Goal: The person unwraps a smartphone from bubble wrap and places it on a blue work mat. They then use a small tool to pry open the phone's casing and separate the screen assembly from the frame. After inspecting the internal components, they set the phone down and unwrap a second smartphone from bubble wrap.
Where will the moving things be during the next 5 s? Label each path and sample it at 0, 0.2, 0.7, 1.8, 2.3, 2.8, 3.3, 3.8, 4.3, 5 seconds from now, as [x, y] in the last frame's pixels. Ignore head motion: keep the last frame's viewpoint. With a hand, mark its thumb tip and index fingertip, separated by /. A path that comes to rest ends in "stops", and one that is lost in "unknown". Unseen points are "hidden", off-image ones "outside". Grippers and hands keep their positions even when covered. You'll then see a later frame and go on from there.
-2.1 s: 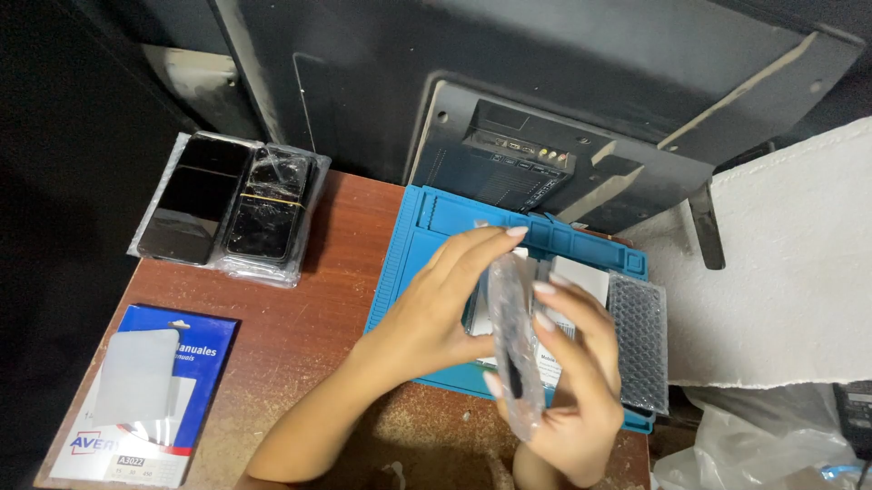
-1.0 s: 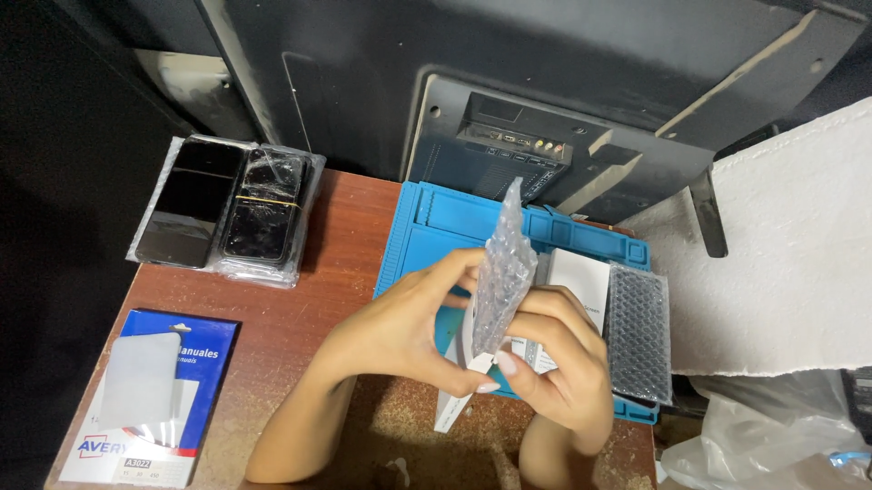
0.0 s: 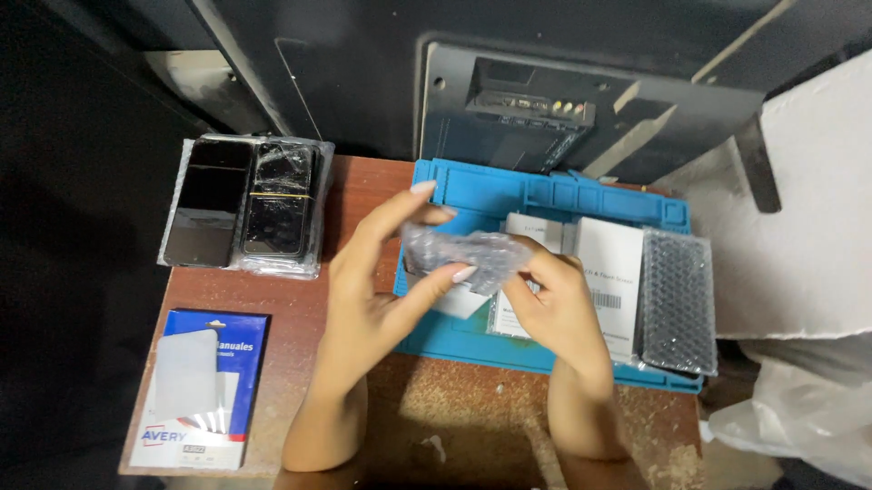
bubble-wrapped phone screen: [463, 255] [475, 264] [482, 276] hidden [457, 283] hidden hidden hidden hidden hidden
white cardboard screen box: [456, 294] [479, 279] [508, 262] [475, 277] [469, 274] [464, 279] [458, 291] [484, 297] [516, 355] [531, 294]
left hand: [465, 270]/[424, 190] [454, 274]/[456, 270] [456, 279]/[462, 271] [436, 293]/[435, 282] [409, 278]/[438, 262] [422, 285]/[439, 270] [410, 322]/[443, 288] [430, 320]/[443, 310] [438, 342]/[455, 334] [357, 375]/[357, 313]
right hand: [503, 267]/[491, 251] [490, 262]/[470, 248] [494, 260]/[476, 261] [488, 293]/[467, 280] [487, 282]/[478, 282] [478, 296]/[458, 272] [467, 291]/[454, 279] [485, 308]/[453, 290] [478, 318]/[463, 309] [569, 229]/[547, 222]

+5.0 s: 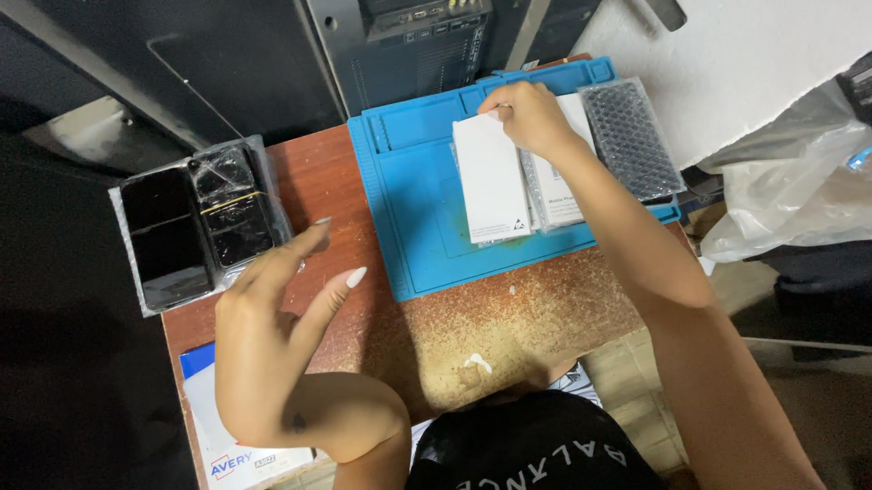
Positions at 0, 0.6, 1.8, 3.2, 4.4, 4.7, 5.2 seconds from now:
white cardboard screen box: [490, 177] [477, 174] [476, 145] stops
black Motorola phone screen assembly: [166, 238] [166, 238] [158, 214] [348, 167] [439, 220] [425, 207] [417, 175]
left hand: [355, 280]/[330, 230] [270, 262]/[228, 225] [196, 212]/[119, 226] [274, 193]/[381, 150] [365, 231]/[411, 220] [336, 227]/[387, 212] [372, 211]/[352, 189]
right hand: [502, 110]/[480, 113] [450, 194]/[439, 154] [398, 250]/[383, 249] [471, 166]/[435, 125] [506, 200]/[512, 126] [508, 200]/[504, 111] [539, 173]/[510, 109]

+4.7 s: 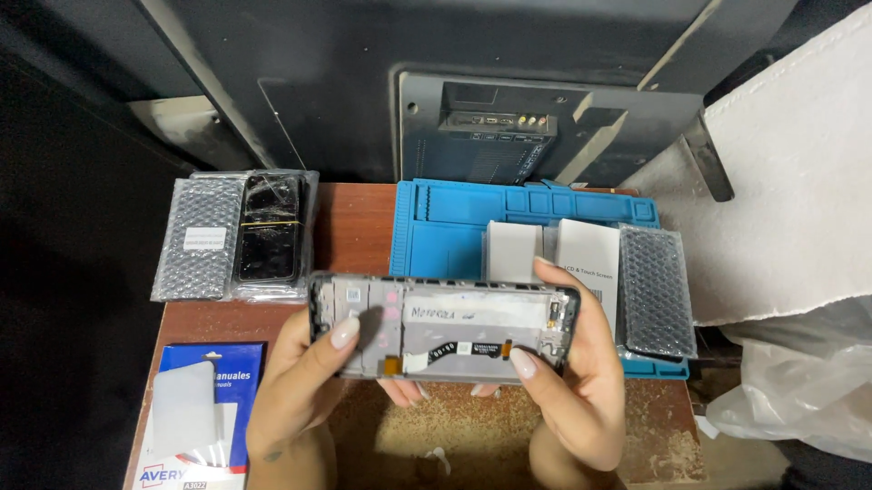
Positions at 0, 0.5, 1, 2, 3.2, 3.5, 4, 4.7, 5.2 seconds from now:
black Motorola phone screen assembly: [441, 331] [445, 294] [444, 302] [450, 348] [468, 353] [469, 356] [446, 404] stops
left hand: [353, 331]/[405, 321] [392, 318]/[381, 288] [384, 333]/[381, 296] [407, 334]/[393, 270] [414, 328]/[442, 331] [421, 325]/[446, 336] [471, 461]/[509, 350] [480, 471]/[501, 362] [484, 465]/[505, 366]
right hand: [521, 358]/[541, 269] [557, 340]/[549, 265] [569, 335]/[546, 266] [462, 384]/[451, 344] [506, 360]/[506, 346] [500, 361]/[507, 355] [501, 408]/[486, 398] [498, 427]/[489, 402] [505, 425]/[496, 409]

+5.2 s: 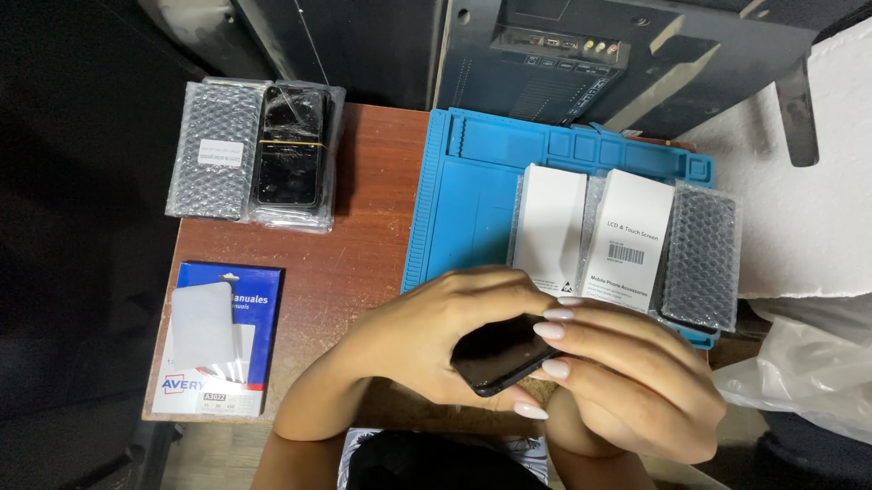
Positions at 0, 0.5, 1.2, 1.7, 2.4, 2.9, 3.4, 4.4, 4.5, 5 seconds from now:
black Motorola phone screen assembly: [501, 354] [503, 357] [488, 349] [482, 345] [485, 351] [481, 358] [482, 358] [482, 346] [483, 345] [481, 352]
left hand: [533, 416]/[565, 317] [531, 424]/[565, 325] [500, 413]/[532, 352] [498, 410]/[500, 354] [505, 416]/[510, 353] [509, 417]/[533, 337] [506, 400]/[536, 306] [513, 383]/[533, 312] [511, 384]/[534, 311] [507, 407]/[536, 321]
right hand: [564, 380]/[551, 361] [560, 371]/[551, 361] [543, 381]/[536, 361] [539, 368]/[525, 354] [541, 363]/[532, 356] [535, 362]/[533, 355] [534, 355]/[531, 349] [546, 333]/[525, 333] [545, 333]/[523, 332] [544, 339]/[531, 337]

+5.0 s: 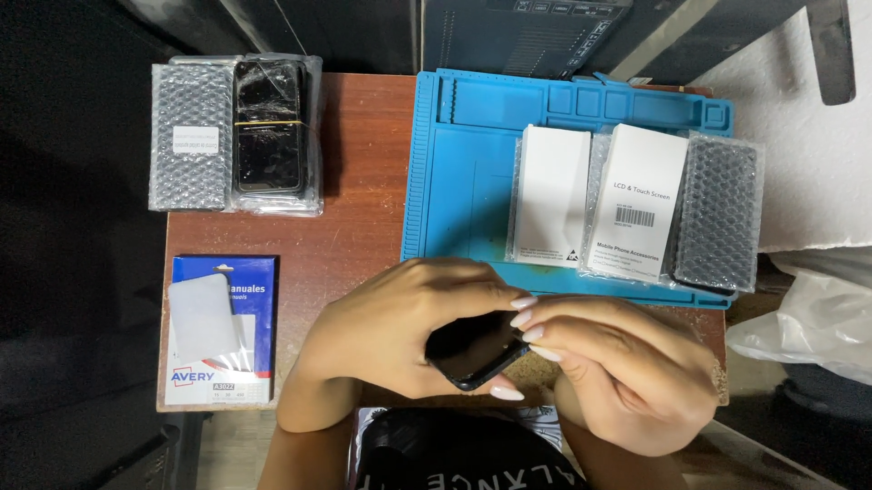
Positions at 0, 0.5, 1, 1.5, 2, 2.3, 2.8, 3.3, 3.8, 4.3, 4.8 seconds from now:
black Motorola phone screen assembly: [476, 348] [477, 349] [476, 347] [475, 346] [478, 348] [477, 351] [484, 363] [510, 474] outside outside outside
left hand: [506, 405]/[535, 310] [504, 387]/[535, 299] [507, 387]/[534, 296] [507, 381]/[533, 297] [512, 392]/[537, 305] [509, 393]/[540, 314] [510, 398]/[543, 325] outside/[575, 442] outside outside/[524, 483] outside/[525, 460]
right hand: [543, 333]/[528, 331] [534, 354]/[523, 340] [531, 352]/[524, 335] [534, 351]/[521, 335] [538, 357]/[526, 340] [546, 358]/[528, 343] [528, 379]/[535, 361] [570, 483]/[565, 478] outside outside outside

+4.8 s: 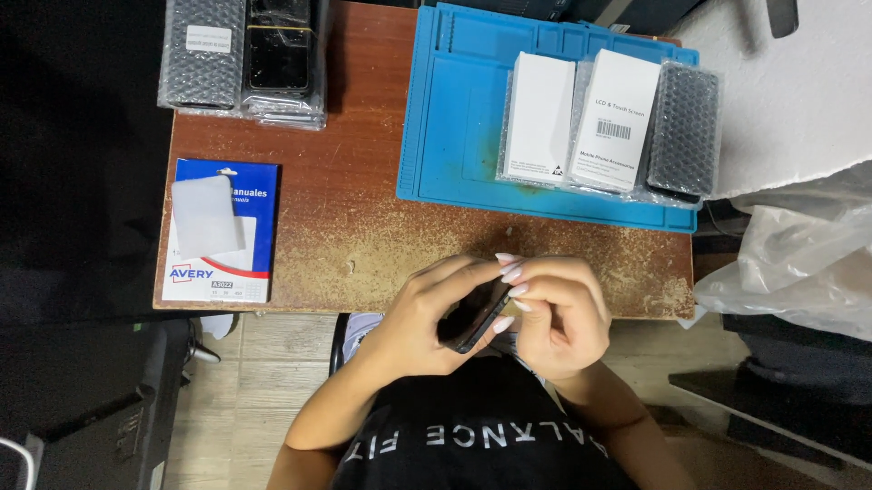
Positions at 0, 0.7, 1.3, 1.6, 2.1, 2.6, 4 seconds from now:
black Motorola phone screen assembly: [477, 317] [501, 293] [555, 154] [526, 130] [525, 135] [532, 140] [534, 158]
tiny blue sticker: hidden hidden hidden [608, 202] [614, 178] [619, 199] [623, 183]
left hand: [506, 323]/[513, 270] [531, 298]/[550, 246] [599, 166]/[617, 93] [568, 132]/[588, 72] [565, 152]/[586, 105] [556, 149]/[591, 91] [553, 165]/[596, 96]
right hand: [516, 287]/[510, 287] [581, 254]/[554, 251] [676, 133]/[640, 130] [632, 201]/[581, 153] [631, 167]/[571, 131] [647, 199]/[586, 143] [641, 183]/[610, 158]

